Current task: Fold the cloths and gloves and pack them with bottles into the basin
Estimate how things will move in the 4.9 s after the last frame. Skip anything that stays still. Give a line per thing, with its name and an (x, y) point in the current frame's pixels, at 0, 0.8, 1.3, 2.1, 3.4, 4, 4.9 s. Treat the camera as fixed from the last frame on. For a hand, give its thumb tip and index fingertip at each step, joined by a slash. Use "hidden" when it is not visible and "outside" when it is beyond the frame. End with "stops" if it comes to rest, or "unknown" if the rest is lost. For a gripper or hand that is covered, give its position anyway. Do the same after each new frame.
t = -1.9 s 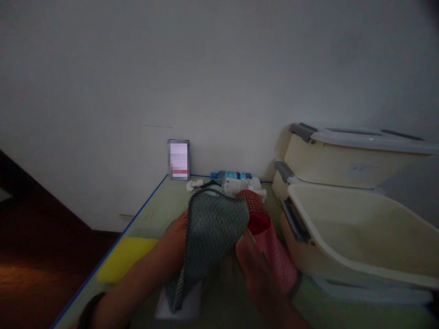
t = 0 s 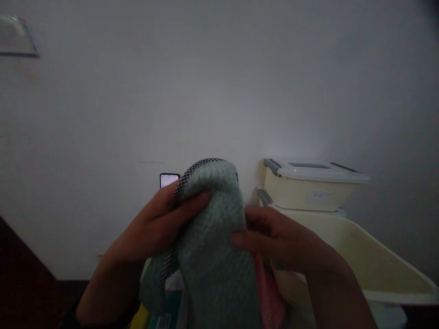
green cleaning cloth: (211, 247) (265, 230) (221, 256) (218, 257) (232, 249) (227, 263) (226, 268)
right hand: (233, 242)/(240, 246) (288, 183)/(295, 174) (252, 223)/(250, 222) (220, 244)/(229, 222) (279, 180)/(280, 185) (240, 212)/(230, 214) (238, 234)/(226, 233)

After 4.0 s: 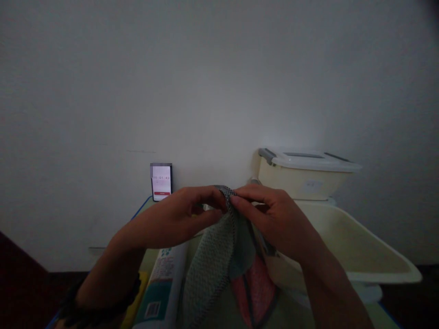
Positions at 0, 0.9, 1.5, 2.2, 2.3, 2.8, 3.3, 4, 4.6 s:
green cleaning cloth: (216, 251) (215, 256) (219, 262) (217, 262) (218, 263) (228, 238) (226, 242) (215, 238) (221, 242)
left hand: (224, 213)/(232, 215) (225, 205)/(215, 201) (218, 208)/(217, 205) (218, 202)/(214, 205) (221, 203)/(217, 207) (200, 194)/(198, 196) (213, 198)/(213, 197) (196, 178)/(189, 176) (215, 192)/(213, 181)
right hand: (232, 199)/(222, 201) (229, 221)/(216, 221) (230, 219)/(224, 232) (229, 216)/(234, 235) (227, 219)/(227, 229) (254, 186)/(247, 189) (239, 206)/(237, 197) (241, 197)/(241, 184) (241, 201)/(237, 189)

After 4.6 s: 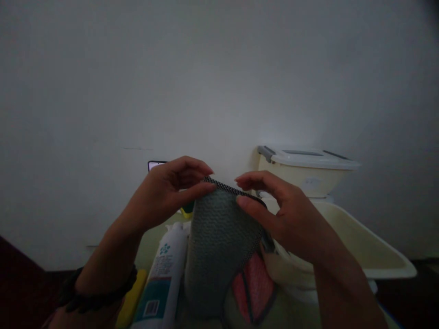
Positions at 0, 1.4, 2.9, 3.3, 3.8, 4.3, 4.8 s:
green cleaning cloth: (219, 239) (243, 235) (235, 253) (217, 229) (216, 234) (213, 204) (231, 221)
left hand: (214, 190)/(212, 178) (226, 223)/(225, 221) (221, 215)/(218, 217) (191, 200)/(192, 194) (204, 202)/(204, 199) (207, 172)/(205, 164) (204, 161)/(208, 162)
right hand: (240, 198)/(237, 187) (276, 166)/(275, 167) (222, 206)/(220, 203) (234, 206)/(233, 204) (225, 216)/(230, 210) (256, 170)/(245, 173) (244, 177)/(235, 175)

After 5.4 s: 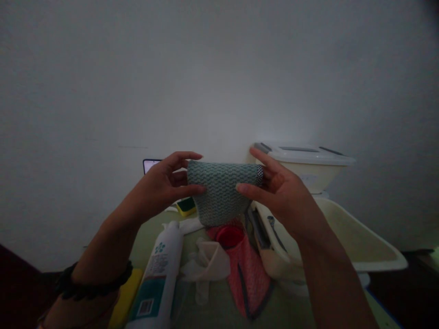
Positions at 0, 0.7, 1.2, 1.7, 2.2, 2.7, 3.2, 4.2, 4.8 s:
green cleaning cloth: (222, 192) (219, 193) (217, 191) (206, 210) (221, 201) (219, 212) (220, 213) (221, 215) (224, 219)
left hand: (205, 189)/(202, 162) (201, 179)/(201, 167) (199, 173)/(196, 171) (215, 177)/(208, 172) (208, 196)/(204, 180) (214, 199)/(207, 183) (215, 200)/(214, 188) (214, 191)/(212, 186) (217, 196)/(218, 187)
right hand: (238, 185)/(248, 150) (241, 185)/(238, 168) (244, 178)/(239, 183) (229, 191)/(227, 184) (240, 198)/(240, 167) (230, 196)/(232, 189) (228, 201)/(227, 194) (226, 195)/(225, 194) (227, 192)/(235, 194)

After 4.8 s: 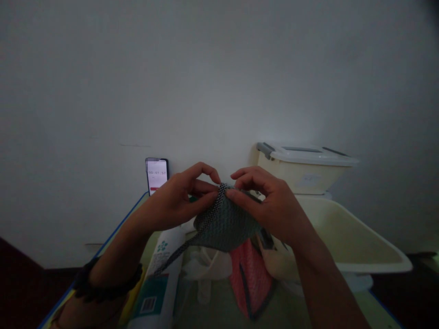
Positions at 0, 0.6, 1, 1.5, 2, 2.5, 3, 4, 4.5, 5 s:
green cleaning cloth: (225, 219) (225, 217) (233, 205) (235, 214) (238, 219) (229, 223) (226, 222) (231, 228) (229, 232) (225, 228)
left hand: (218, 197)/(219, 188) (217, 197)/(217, 196) (221, 219)/(217, 214) (219, 209)/(217, 203) (221, 212)/(220, 207) (212, 208)/(216, 205) (211, 207)/(216, 203) (216, 220)/(220, 209) (213, 214)/(214, 214) (209, 207)/(215, 206)
right hand: (228, 193)/(236, 194) (231, 191)/(236, 192) (243, 183)/(251, 184) (241, 201)/(244, 192) (239, 197)/(245, 199) (240, 212)/(242, 205) (240, 209)/(243, 211) (240, 203)/(240, 202) (239, 210)/(240, 201) (239, 210)/(249, 205)

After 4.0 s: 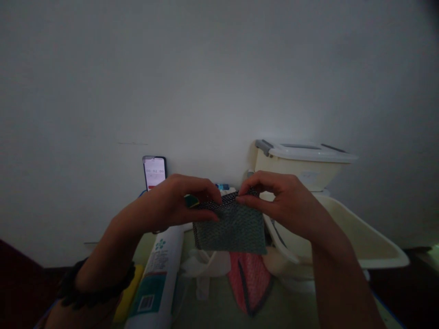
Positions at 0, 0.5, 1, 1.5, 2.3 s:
green cleaning cloth: (230, 225) (228, 229) (224, 225) (222, 223) (215, 216)
left hand: (215, 217)/(219, 206) (212, 211)/(213, 211) (208, 204)/(214, 203) (208, 200)/(217, 196) (204, 200)/(210, 197)
right hand: (239, 200)/(239, 199) (239, 207)/(239, 198) (238, 206)/(248, 202) (240, 204)/(238, 201) (245, 196)/(245, 196)

